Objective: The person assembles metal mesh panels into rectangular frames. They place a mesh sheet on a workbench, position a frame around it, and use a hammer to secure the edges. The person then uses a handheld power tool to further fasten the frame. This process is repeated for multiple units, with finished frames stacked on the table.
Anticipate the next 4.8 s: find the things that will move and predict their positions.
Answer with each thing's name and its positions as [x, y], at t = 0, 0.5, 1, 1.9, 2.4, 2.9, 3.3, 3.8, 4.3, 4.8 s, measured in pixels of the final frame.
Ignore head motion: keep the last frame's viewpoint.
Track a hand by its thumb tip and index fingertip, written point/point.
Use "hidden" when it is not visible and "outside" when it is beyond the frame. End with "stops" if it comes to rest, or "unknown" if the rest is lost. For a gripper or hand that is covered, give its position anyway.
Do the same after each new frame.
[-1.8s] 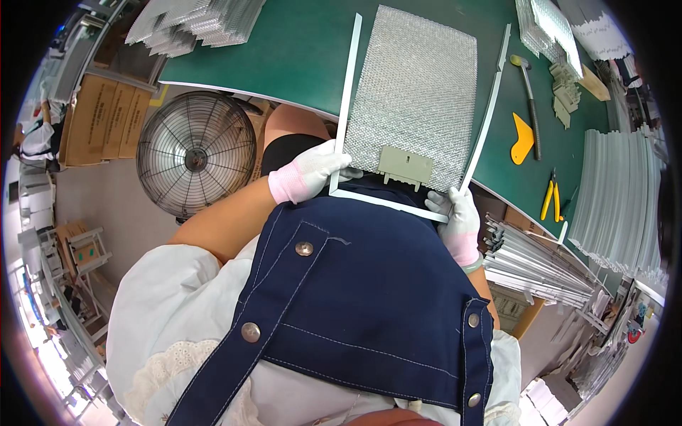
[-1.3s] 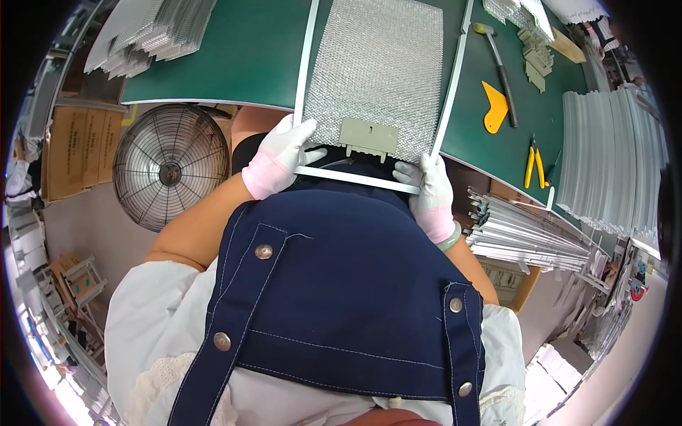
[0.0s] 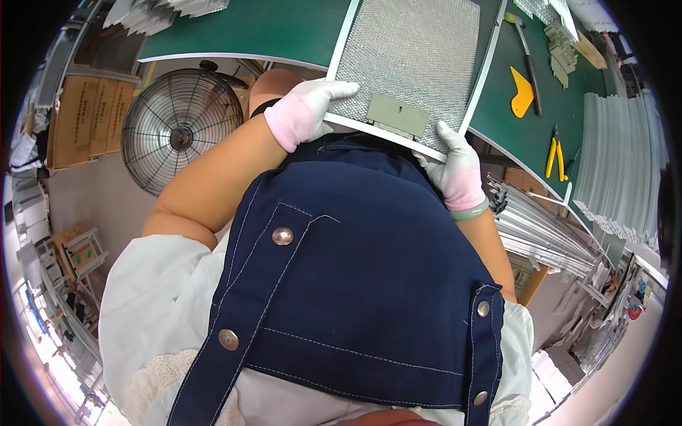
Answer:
silver mesh panel with gray latch: [410, 59] [408, 60] [403, 61] [404, 63] [422, 53] [416, 69] [428, 44] [431, 43] [436, 23] [431, 19]
bent aluminum frame strip: [410, 64] [407, 65] [402, 65] [403, 68] [420, 57] [416, 71] [425, 48] [430, 45] [435, 25] [432, 20]
left hand: [355, 84]/[365, 86] [340, 87]/[351, 86] [340, 78]/[346, 76] [342, 88]/[349, 95] [361, 63]/[368, 65] [357, 77]/[370, 82] [371, 47]/[380, 52] [371, 42]/[376, 44] [369, 8]/[360, 14] outside
right hand: [442, 123]/[436, 118] [431, 126]/[423, 120] [423, 126]/[415, 129] [456, 130]/[444, 124] [464, 121]/[450, 115] [474, 101]/[457, 98] [480, 100]/[466, 91] [487, 93]/[474, 83] [493, 84]/[480, 85] [496, 74]/[483, 66]

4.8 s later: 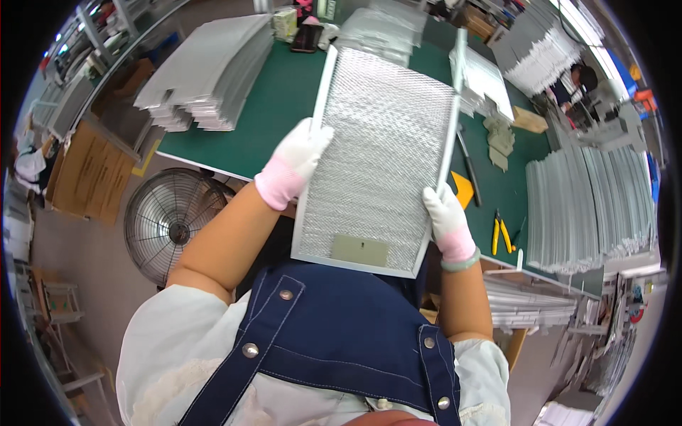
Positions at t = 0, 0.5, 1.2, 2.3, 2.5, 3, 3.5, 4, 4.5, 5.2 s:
silver mesh panel with gray latch: [382, 155] [390, 155] [401, 224] [374, 239] [372, 235] [367, 239] [363, 238] [365, 237] [366, 233] [362, 239]
bent aluminum frame strip: [382, 158] [390, 157] [401, 222] [374, 235] [372, 232] [367, 235] [363, 235] [365, 234] [366, 231] [362, 237]
left hand: [327, 132]/[335, 133] [337, 140]/[344, 136] [340, 254]/[338, 262] [412, 194]/[395, 173] [393, 183]/[375, 164] [392, 182]/[369, 165] [368, 171]/[346, 157] [370, 168]/[351, 154] [372, 169]/[362, 164] [354, 169]/[346, 168]
right hand: [430, 190]/[423, 184] [448, 173]/[436, 170] [451, 209]/[444, 205] [440, 202]/[457, 210] [442, 204]/[460, 212] [405, 185]/[425, 192] [410, 189]/[437, 199] [418, 189]/[439, 195] [411, 185]/[413, 186] [394, 187]/[405, 191]

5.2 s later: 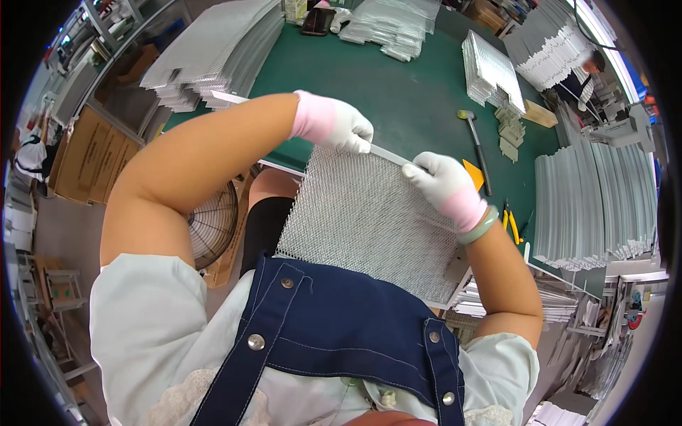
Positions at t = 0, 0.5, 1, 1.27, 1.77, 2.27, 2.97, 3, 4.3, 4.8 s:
silver mesh panel with gray latch: [373, 220] [370, 206] [364, 202] [363, 204] [362, 205] [360, 217] [364, 215] [363, 218] [372, 228] [385, 204]
bent aluminum frame strip: [373, 218] [369, 203] [364, 199] [362, 201] [362, 203] [360, 215] [364, 213] [363, 216] [372, 226] [385, 202]
left hand: [367, 149]/[357, 148] [350, 128]/[315, 99] [347, 135]/[351, 139] [349, 136]/[349, 144] [353, 131]/[352, 140] [394, 155]/[384, 139] [376, 150]/[358, 140] [375, 152]/[358, 141] [388, 166]/[369, 162] [359, 167]/[350, 151]
right hand: [407, 168]/[417, 173] [397, 146]/[399, 151] [403, 142]/[410, 153] [401, 143]/[413, 156] [413, 155]/[418, 160] [403, 155]/[409, 161] [401, 162]/[415, 171] [403, 164]/[414, 174] [416, 174]/[416, 186] [445, 180]/[443, 190]

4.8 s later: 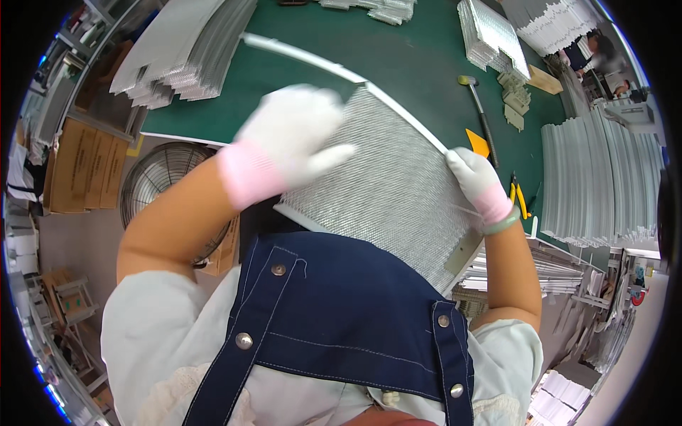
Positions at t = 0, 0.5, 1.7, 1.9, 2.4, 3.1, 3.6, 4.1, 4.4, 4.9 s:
silver mesh panel with gray latch: [384, 183] [446, 107] [343, 226] [341, 230] [346, 227] [346, 151] [384, 146] [376, 225] [378, 225] [385, 207]
bent aluminum frame strip: [384, 181] [446, 107] [343, 226] [341, 230] [346, 227] [346, 151] [384, 144] [376, 222] [378, 222] [386, 205]
left hand: [350, 151]/[338, 132] [380, 110]/[375, 116] [390, 168]/[379, 128] [386, 177]/[369, 134] [390, 176]/[371, 136] [317, 82]/[303, 71] [329, 234]/[330, 229] [406, 158]/[399, 139] [406, 159]/[394, 142] [392, 138]/[380, 129]
right hand: [448, 155]/[446, 165] [525, 141]/[508, 128] [408, 141]/[428, 134] [413, 148]/[427, 138] [442, 157]/[458, 150] [404, 255]/[395, 221] [499, 141]/[505, 152] [463, 173]/[477, 188] [457, 180]/[468, 186] [504, 133]/[502, 138]

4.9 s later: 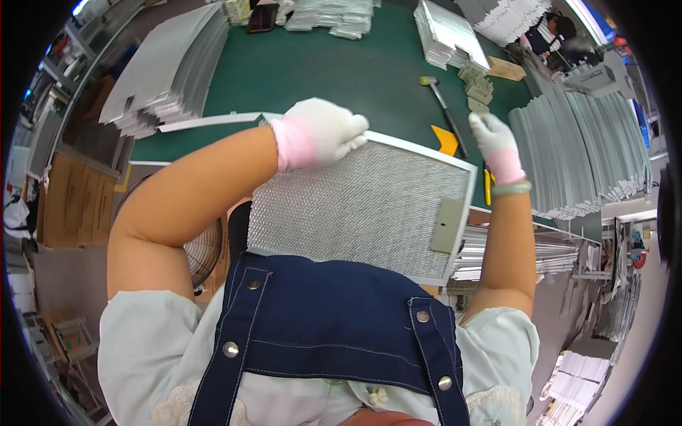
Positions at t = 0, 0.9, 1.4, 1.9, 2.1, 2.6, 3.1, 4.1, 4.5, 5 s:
silver mesh panel with gray latch: [360, 204] [360, 205] [360, 206] [354, 208] [353, 203] [349, 205] [357, 198] [351, 202] [352, 201] [364, 183]
bent aluminum frame strip: [360, 202] [359, 203] [359, 205] [354, 206] [352, 201] [349, 204] [357, 196] [351, 200] [352, 199] [363, 181]
yellow plastic scraper: [445, 141] [445, 122] [416, 178] [415, 168] [400, 186] [369, 189] [434, 138] stops
left hand: [357, 140]/[346, 135] [362, 149]/[355, 146] [365, 152]/[373, 148] [365, 152]/[372, 149] [366, 152]/[372, 150] [366, 152]/[373, 149] [353, 134]/[345, 131] [324, 132]/[312, 128] [308, 130]/[305, 135] [283, 134]/[279, 113]
right hand: [464, 122]/[464, 127] [446, 153]/[453, 145] [417, 202]/[421, 184] [408, 190]/[419, 177] [401, 210]/[410, 189] [385, 202]/[390, 187] [389, 142]/[400, 149] [361, 136]/[381, 148] [361, 142]/[376, 154] [396, 138]/[405, 147]

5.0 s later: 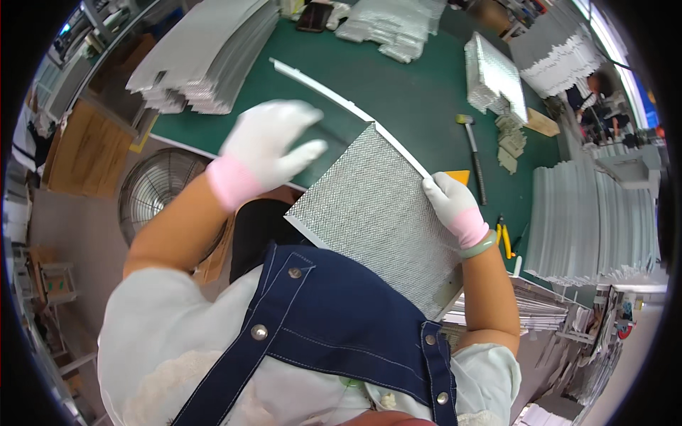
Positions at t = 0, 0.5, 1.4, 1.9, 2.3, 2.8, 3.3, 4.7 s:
silver mesh panel with gray latch: [382, 215] [438, 88] [389, 222] [457, 127] [452, 114] [466, 112] [465, 110] [427, 194]
bent aluminum frame strip: [382, 213] [438, 88] [389, 222] [457, 127] [452, 114] [466, 112] [465, 110] [427, 194]
left hand: [315, 153]/[316, 130] [374, 79]/[379, 63] [340, 161]/[346, 154] [351, 150]/[349, 142] [368, 135]/[380, 121] [452, 51]/[448, 44] [449, 53]/[447, 38] [431, 113]/[425, 92]
right hand: [425, 179]/[430, 188] [479, 142]/[478, 126] [418, 196]/[415, 187] [414, 195]/[417, 182] [412, 192]/[412, 180] [546, 130]/[540, 119] [548, 115]/[587, 97] [488, 168]/[487, 152]

